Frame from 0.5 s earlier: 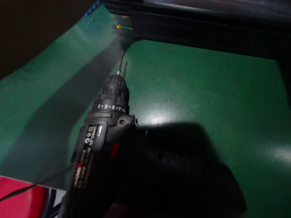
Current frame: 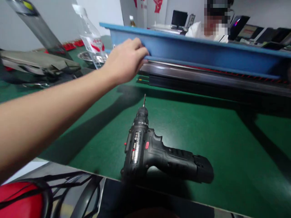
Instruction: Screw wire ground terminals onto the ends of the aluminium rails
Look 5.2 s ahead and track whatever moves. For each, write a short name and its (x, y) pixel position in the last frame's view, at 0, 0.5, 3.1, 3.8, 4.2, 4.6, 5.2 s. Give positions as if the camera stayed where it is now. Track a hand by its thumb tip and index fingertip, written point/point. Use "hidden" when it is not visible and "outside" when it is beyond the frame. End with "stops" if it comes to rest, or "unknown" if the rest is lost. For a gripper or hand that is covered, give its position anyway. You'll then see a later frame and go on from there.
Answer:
blue aluminium rail: (205, 54) (200, 93) (205, 95) (204, 95) (204, 97) (203, 98) (206, 96)
left hand: (147, 61)/(146, 56) (136, 90)/(143, 85) (140, 95)/(141, 88) (142, 95)/(142, 88) (142, 95)/(141, 88) (138, 94)/(136, 88) (129, 92)/(131, 91)

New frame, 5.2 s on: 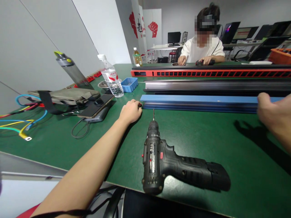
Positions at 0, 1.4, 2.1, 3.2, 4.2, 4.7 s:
black cordless drill: (163, 160) (164, 161) (178, 148) stops
left hand: (140, 108)/(141, 107) (138, 108)/(142, 107) (136, 110)/(142, 107) (145, 109)/(146, 111) (147, 109)/(144, 113) (147, 104)/(145, 110)
right hand: (254, 99)/(276, 76) (210, 213)/(180, 169) (209, 151)/(187, 138) (188, 152)/(186, 137) stops

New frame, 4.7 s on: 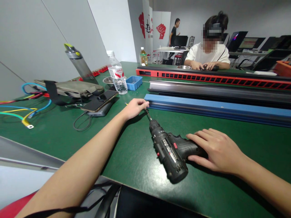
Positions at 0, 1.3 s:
left hand: (150, 103)/(147, 109) (146, 107)/(149, 101)
right hand: (190, 154)/(188, 139) (224, 111)/(226, 101)

